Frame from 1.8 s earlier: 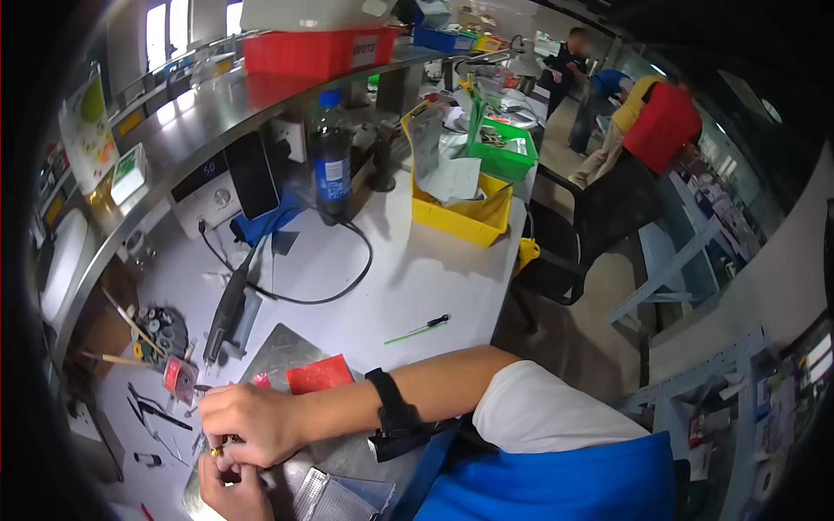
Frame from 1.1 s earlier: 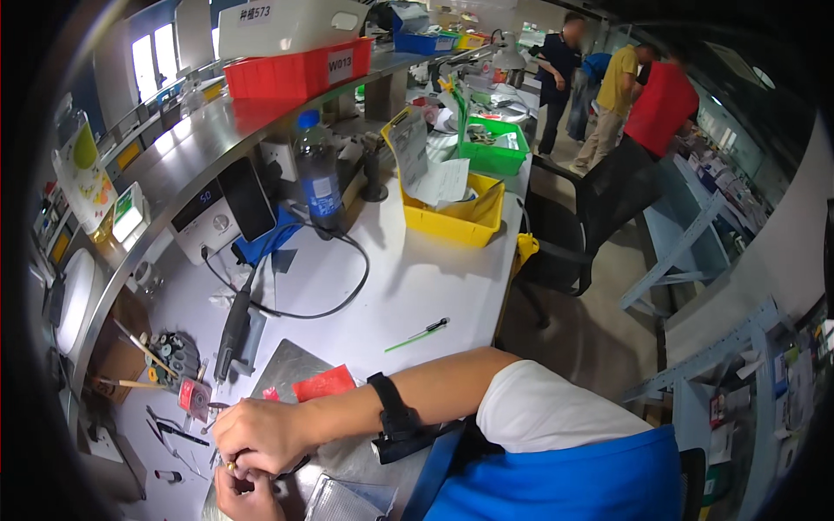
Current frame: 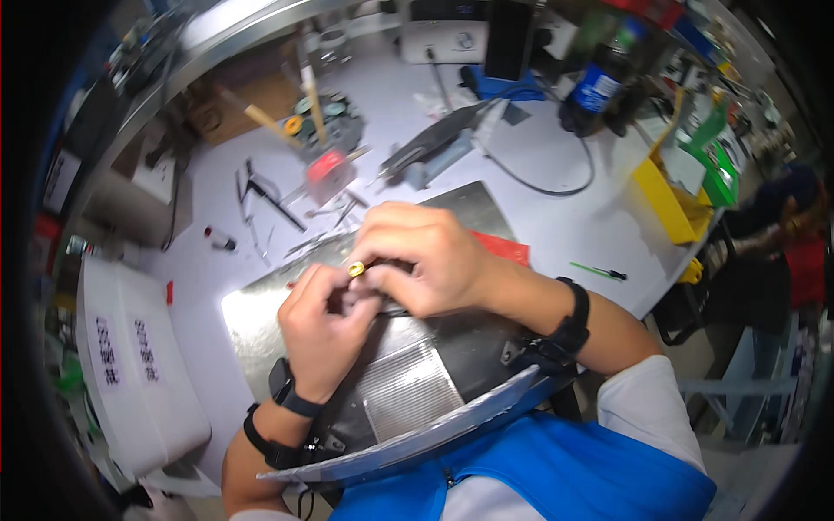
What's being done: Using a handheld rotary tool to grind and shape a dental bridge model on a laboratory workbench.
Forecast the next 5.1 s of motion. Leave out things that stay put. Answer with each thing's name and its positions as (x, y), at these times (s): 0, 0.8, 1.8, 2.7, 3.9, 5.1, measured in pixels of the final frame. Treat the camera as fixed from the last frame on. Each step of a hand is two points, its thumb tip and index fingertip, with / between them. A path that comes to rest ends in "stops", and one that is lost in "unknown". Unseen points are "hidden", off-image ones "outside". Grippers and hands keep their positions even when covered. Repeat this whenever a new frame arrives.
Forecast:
small gold screwdriver: (356, 270) (378, 260) (375, 260) (380, 265) (371, 257) hidden
plaster dental model with metal framework: hidden (402, 294) (399, 295) (402, 295) (395, 300) (378, 318)
left hand: (367, 293)/(352, 285) (385, 287)/(366, 283) (387, 287)/(365, 284) (381, 287)/(366, 277) (379, 285)/(363, 281) (331, 347)/(309, 304)
right hand: (375, 275)/(366, 263) (378, 273)/(372, 260) (370, 277)/(376, 260) (371, 279)/(381, 263) (375, 269)/(366, 258) (462, 202)/(451, 199)

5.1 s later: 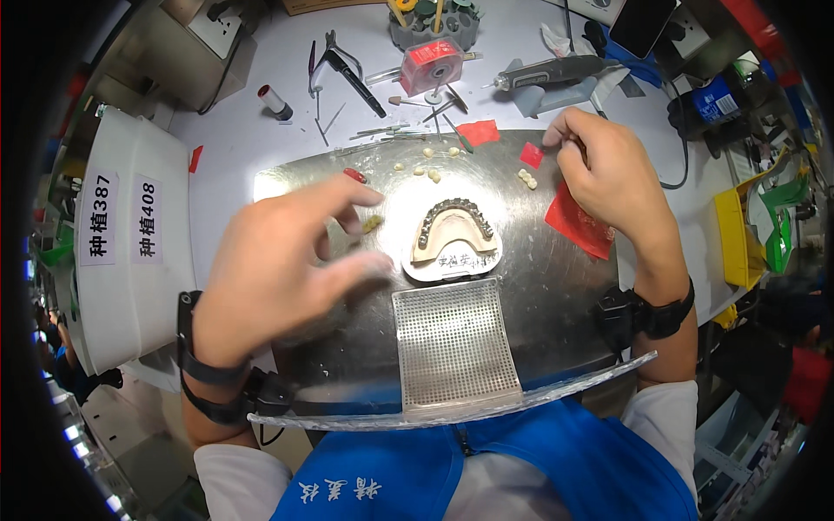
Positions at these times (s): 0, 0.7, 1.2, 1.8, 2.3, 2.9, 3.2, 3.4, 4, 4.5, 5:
plaster dental model with metal framework: (453, 240) (403, 229) (402, 226) (422, 248) (446, 283) (439, 269) (405, 290) (400, 295) (402, 232) (400, 251) (425, 239)
ivory dental bridge: (371, 224) (369, 196) (369, 202) (407, 176) (434, 204) (425, 197) (428, 216) (426, 222) (403, 184) (406, 194) (410, 206)
dark gray handheld rotary tool: (553, 72) (553, 72) (553, 72) (553, 72) (553, 72) (553, 72) (553, 72) (553, 72) (553, 72) (554, 46) (410, 45)
small white-tipped bur: (486, 87) (486, 87) (486, 87) (486, 87) (486, 87) (486, 87) hidden hidden hidden (470, 24) hidden
left hand: (384, 257)/(374, 198) (350, 207)/(367, 180) (364, 207)/(366, 190) (428, 281)/(397, 151) (448, 332)/(406, 176) (434, 326)/(405, 183) (420, 358)/(412, 194) (421, 360)/(413, 195) (405, 264)/(403, 174) (395, 290)/(416, 181) outside
right hand: (573, 149)/(560, 141) (437, 274)/(418, 180) (431, 273)/(416, 181) (449, 326)/(466, 194) (444, 300)/(452, 175) (454, 299)/(439, 174) (446, 299)/(431, 193) (438, 309)/(438, 201) (539, 157)/(539, 84) (562, 82)/(563, 39) (451, 104)/(457, 53)

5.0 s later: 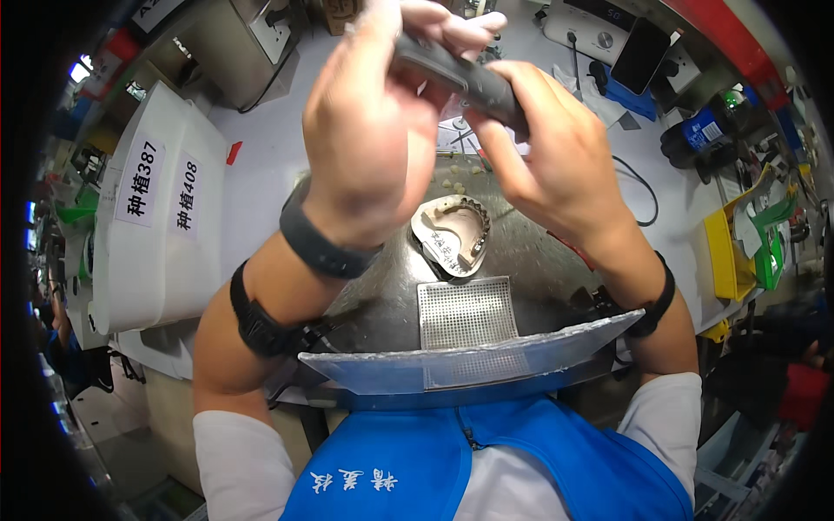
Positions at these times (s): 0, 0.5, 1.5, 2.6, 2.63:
dark gray handheld rotary tool: (459, 78) (552, 97) (522, 151) (517, 163) (518, 163)
pale green-tipped grinding bur: hidden hidden (406, 134) (436, 144) (437, 145)
left hand: (365, 9)/(434, 23) (366, 82)/(381, 100) (398, 137)/(397, 130) (407, 147)/(438, 139) (407, 147)/(438, 138)
right hand: (482, 127)/(490, 88) (564, 142)/(562, 120) (541, 182)/(543, 159) (521, 187)/(520, 147) (521, 187)/(520, 147)

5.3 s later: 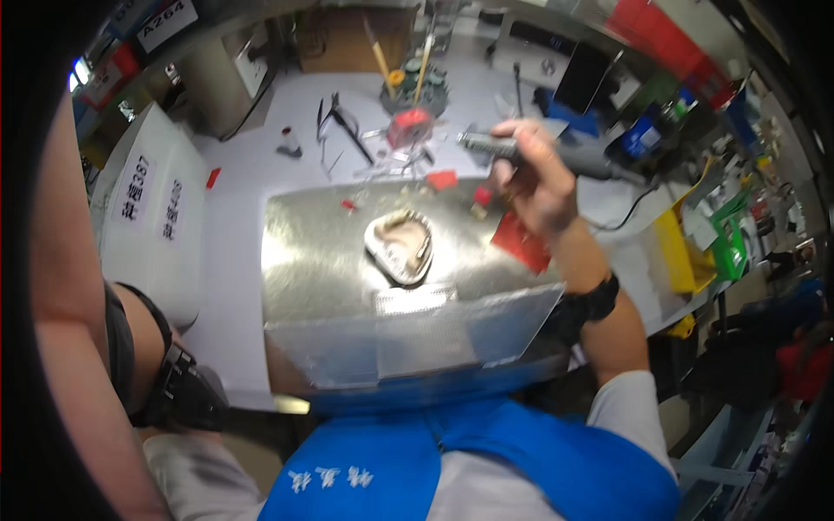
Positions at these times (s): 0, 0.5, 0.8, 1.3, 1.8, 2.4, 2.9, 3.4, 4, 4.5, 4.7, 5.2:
ivory dental bridge: (387, 221) (387, 221) (387, 221) (387, 221) (395, 226) (395, 220) (385, 224) (407, 240) (412, 244) (411, 248) stops
dark gray handheld rotary tool: (554, 155) (541, 159) (562, 163) (537, 174) (490, 247) (484, 246) (520, 198) (490, 231) (498, 240) (505, 249) stops
pale green-tipped grinding bur: (446, 137) (434, 142) (458, 162) (435, 148) (412, 172) (414, 171) (432, 184) (412, 221) (415, 226) (414, 232) stops
right hand: (520, 138)/(489, 140) (513, 141)/(485, 141) (508, 152)/(507, 154) (484, 168)/(467, 156) (426, 243)/(427, 208) (419, 248)/(424, 209) (482, 197)/(476, 165) (456, 264)/(452, 215) (454, 248)/(454, 223) (448, 253)/(449, 232) (442, 253)/(447, 231) (451, 259)/(451, 235)

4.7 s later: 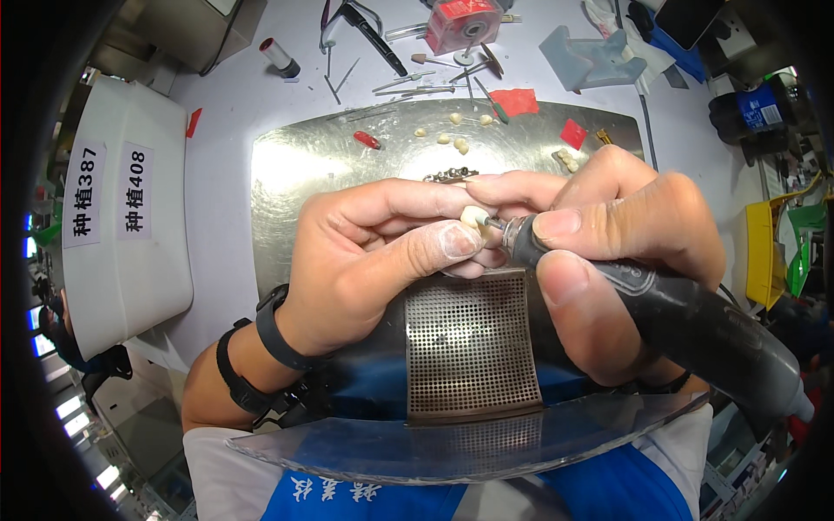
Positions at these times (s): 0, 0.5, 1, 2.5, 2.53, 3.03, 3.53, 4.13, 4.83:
ivory dental bridge: (474, 221) (474, 231) (475, 231) (468, 225) (468, 225) (467, 223) (467, 233) stops
dark gray handheld rotary tool: (655, 305) (659, 320) (659, 319) (663, 303) (662, 303) (673, 296) (665, 316) (665, 310) (668, 303)
pale green-tipped grinding bur: (490, 223) (490, 236) (489, 236) (485, 223) (485, 223) (492, 232) (487, 244) stops
left hand: (448, 236)/(470, 202) (454, 253)/(471, 214) (457, 259)/(470, 216) (445, 232)/(468, 205) (446, 231)/(468, 205) (440, 226)/(468, 202) (446, 242)/(467, 216) (452, 254)/(469, 229) (447, 247)/(468, 222)
right hand: (532, 268)/(552, 233) (550, 291)/(560, 250) (516, 275)/(537, 264) (543, 267)/(555, 235) (544, 266)/(555, 236) (563, 273)/(568, 238) (538, 275)/(553, 247) (547, 291)/(556, 258) (539, 269)/(549, 245)

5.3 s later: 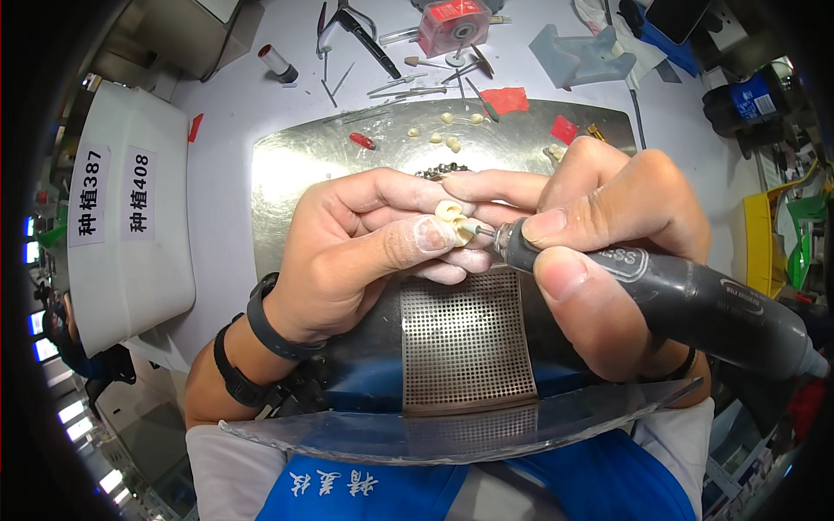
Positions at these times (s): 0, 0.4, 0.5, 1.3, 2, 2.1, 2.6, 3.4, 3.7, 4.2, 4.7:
ivory dental bridge: (453, 220) (453, 221) (456, 223) (458, 231) (459, 239) (455, 222) (451, 220) (455, 229) (453, 228) (453, 225) (446, 227)
dark gray handheld rotary tool: (658, 292) (649, 294) (656, 304) (654, 302) (659, 313) (687, 294) (648, 298) (648, 297) (650, 297) (649, 296) (667, 315)
pale green-tipped grinding bur: (476, 228) (471, 231) (475, 232) (472, 234) (482, 239) (503, 225) (467, 228) (471, 239) (469, 232) (470, 229) (483, 239)
right hand: (545, 268)/(554, 230) (532, 267)/(544, 242) (542, 267)/(553, 242) (542, 272)/(552, 242) (552, 283)/(566, 236) (571, 267)/(588, 217) (530, 277)/(541, 234) (532, 268)/(539, 239) (532, 270)/(541, 237) (541, 268)/(552, 237) (552, 286)/(562, 239)

